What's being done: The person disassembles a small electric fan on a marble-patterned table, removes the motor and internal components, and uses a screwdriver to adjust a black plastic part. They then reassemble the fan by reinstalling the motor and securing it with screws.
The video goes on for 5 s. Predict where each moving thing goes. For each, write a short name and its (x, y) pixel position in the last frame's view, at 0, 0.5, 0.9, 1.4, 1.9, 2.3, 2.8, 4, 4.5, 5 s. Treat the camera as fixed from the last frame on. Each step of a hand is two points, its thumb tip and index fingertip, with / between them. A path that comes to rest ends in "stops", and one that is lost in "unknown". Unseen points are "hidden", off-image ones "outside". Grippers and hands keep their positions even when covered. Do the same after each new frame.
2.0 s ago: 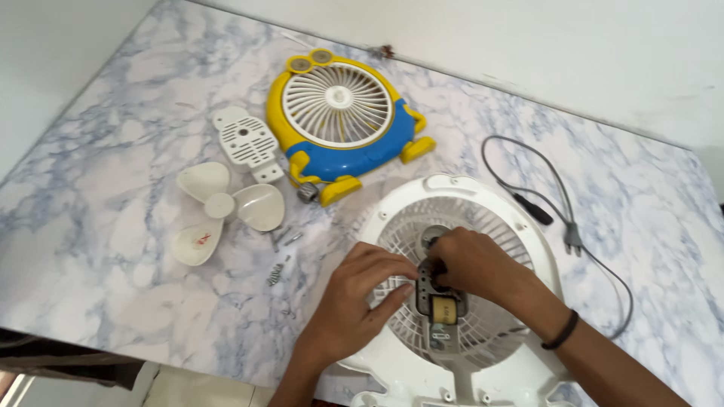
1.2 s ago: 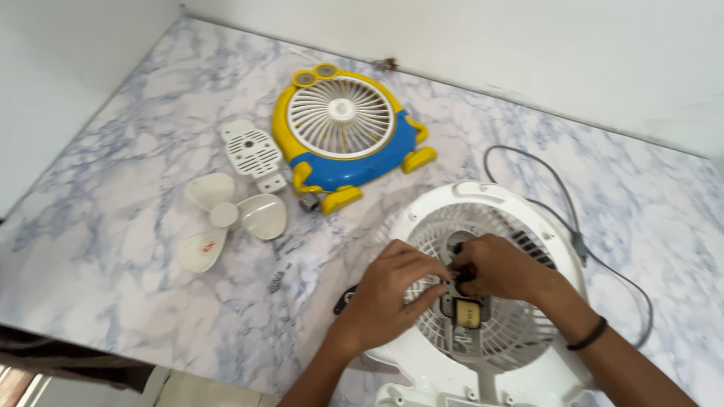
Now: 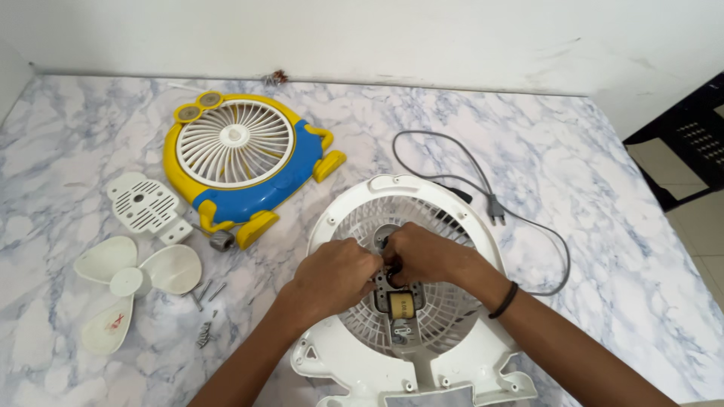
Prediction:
white fan rear housing with grille: (407, 285) (411, 283) (408, 278) (408, 280) (402, 285) (405, 281) (405, 279) (404, 271) (404, 271) (387, 202)
metal motor stator with yellow coil: (399, 296) (396, 293) (396, 285) (393, 286) (402, 280) (442, 280) (430, 276) (424, 200) stops
black plastic bearing bracket: hidden hidden (393, 271) (390, 275) (383, 275) (385, 273) (389, 270) (404, 256) (382, 225) (308, 191)
left hand: (368, 288)/(365, 276) (365, 281)/(365, 272) (366, 278)/(366, 269) (359, 278)/(365, 271) (359, 277)/(366, 266) (359, 275)/(370, 263) (365, 272)/(377, 262) (397, 267)/(397, 252) (376, 237)/(374, 220) (306, 206)/(300, 187)
right hand: (398, 282)/(391, 268) (398, 276)/(393, 269) (396, 274)/(392, 267) (395, 274)/(388, 267) (416, 256)/(401, 243) (466, 251)/(433, 247) (461, 252)/(421, 251) (419, 269)/(411, 253) (451, 380)/(456, 304) (415, 282)/(414, 244)

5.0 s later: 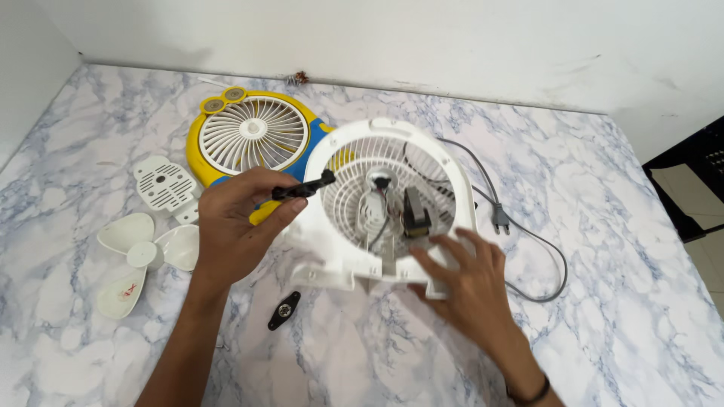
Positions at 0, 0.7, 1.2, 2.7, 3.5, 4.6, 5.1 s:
white fan rear housing with grille: (385, 203) (393, 167) stops
black plastic bearing bracket: (303, 188) (359, 316) (366, 313) (354, 305) (352, 300) (351, 299) (352, 286)
black-handled screwdriver: hidden hidden (524, 200) (417, 309) (380, 301) stops
left hand: (301, 202)/(296, 183) (363, 326)/(369, 305) (364, 324)/(367, 303) (361, 311)/(363, 293) (356, 309)/(361, 294) (356, 308)/(361, 293) (350, 298)/(364, 288)
right hand: (412, 288)/(412, 249) (474, 213)/(475, 191) (520, 209)/(525, 202) (408, 312)/(404, 297) (385, 315)/(380, 300) stops

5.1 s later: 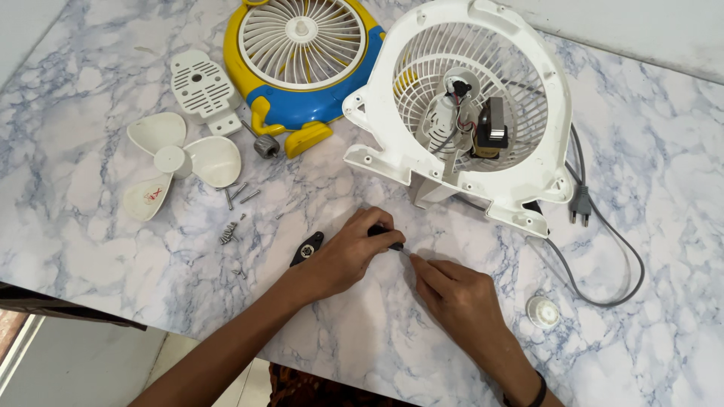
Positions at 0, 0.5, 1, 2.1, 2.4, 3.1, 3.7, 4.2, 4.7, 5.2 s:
black plastic bearing bracket: (387, 237) (387, 240) (386, 236) (393, 245) (397, 245) (396, 246) (396, 245) (390, 255) stops
black-handled screwdriver: (412, 257) (409, 261) (409, 261) (427, 281) (434, 279) (427, 265) (423, 263) (427, 264) (432, 273) (418, 261)
left hand: (382, 250)/(400, 243) (374, 252)/(400, 245) (372, 251)/(398, 245) (375, 251)/(399, 243) (380, 253)/(402, 243) (399, 259)/(404, 243) (398, 262)/(403, 245) stops

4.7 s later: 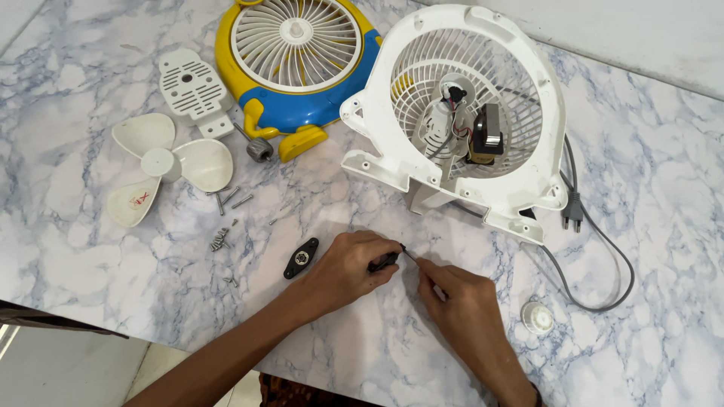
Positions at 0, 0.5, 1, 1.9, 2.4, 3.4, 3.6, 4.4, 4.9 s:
black-handled screwdriver: (428, 277) (413, 265) (414, 263) (437, 279) (435, 277) (411, 262) (410, 261) (431, 281) (419, 276)

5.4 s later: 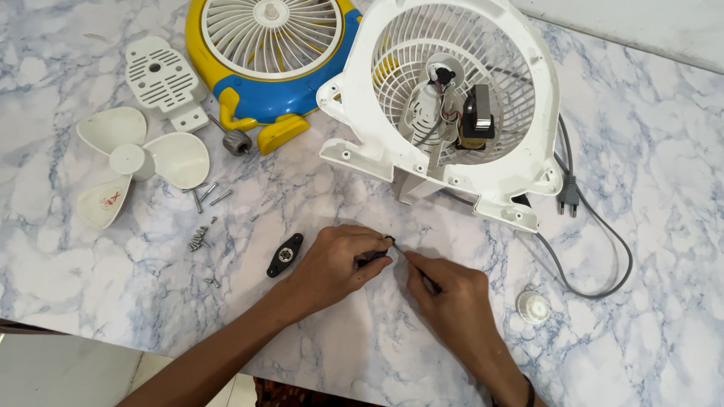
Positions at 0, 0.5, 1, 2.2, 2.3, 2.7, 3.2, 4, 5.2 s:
black-handled screwdriver: (424, 277) (432, 271) (455, 258) (473, 258) (471, 258) (439, 292) (428, 295) (467, 287) (445, 291)
right hand: (410, 273)/(410, 253) (418, 269)/(417, 254) (450, 261)/(446, 246) (460, 255)/(459, 236) (462, 257)/(460, 238) (426, 284)/(432, 274) (412, 285)/(420, 275) (445, 281)/(454, 268) (429, 287)/(431, 277)

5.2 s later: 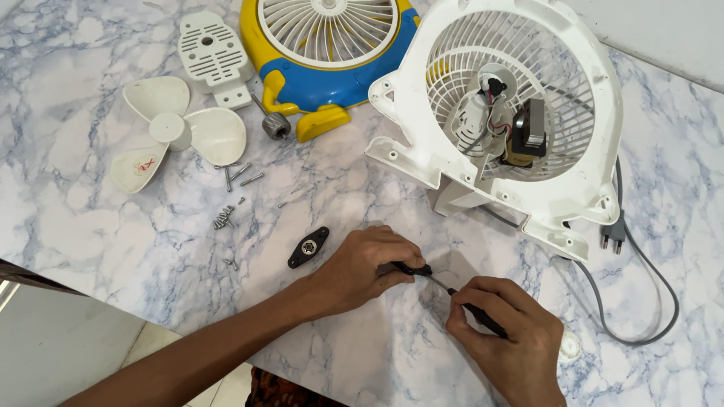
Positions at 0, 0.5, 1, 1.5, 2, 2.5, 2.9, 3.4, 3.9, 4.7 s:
black plastic bearing bracket: (407, 268) (410, 269) (409, 270) (410, 270) (410, 270) (412, 269) (410, 269) (403, 263) (391, 249) (349, 314)
black-handled screwdriver: (475, 311) (477, 311) (474, 313) (475, 313) (484, 308) (492, 303) (495, 301) (492, 292) (495, 350) (472, 359)
left hand: (412, 285)/(416, 265) (414, 287)/(416, 267) (413, 286)/(415, 269) (414, 287)/(416, 269) (413, 286)/(416, 266) (413, 287)/(414, 264) (412, 285)/(414, 264) (411, 281)/(399, 259) (397, 262)/(386, 248) (354, 331)/(349, 310)
right hand: (457, 304)/(462, 294) (458, 306)/(463, 295) (456, 306)/(463, 296) (456, 307)/(461, 297) (462, 306)/(466, 294) (468, 306)/(472, 293) (472, 307)/(474, 296) (475, 299)/(479, 287) (466, 346)/(465, 326) (455, 347)/(450, 330)

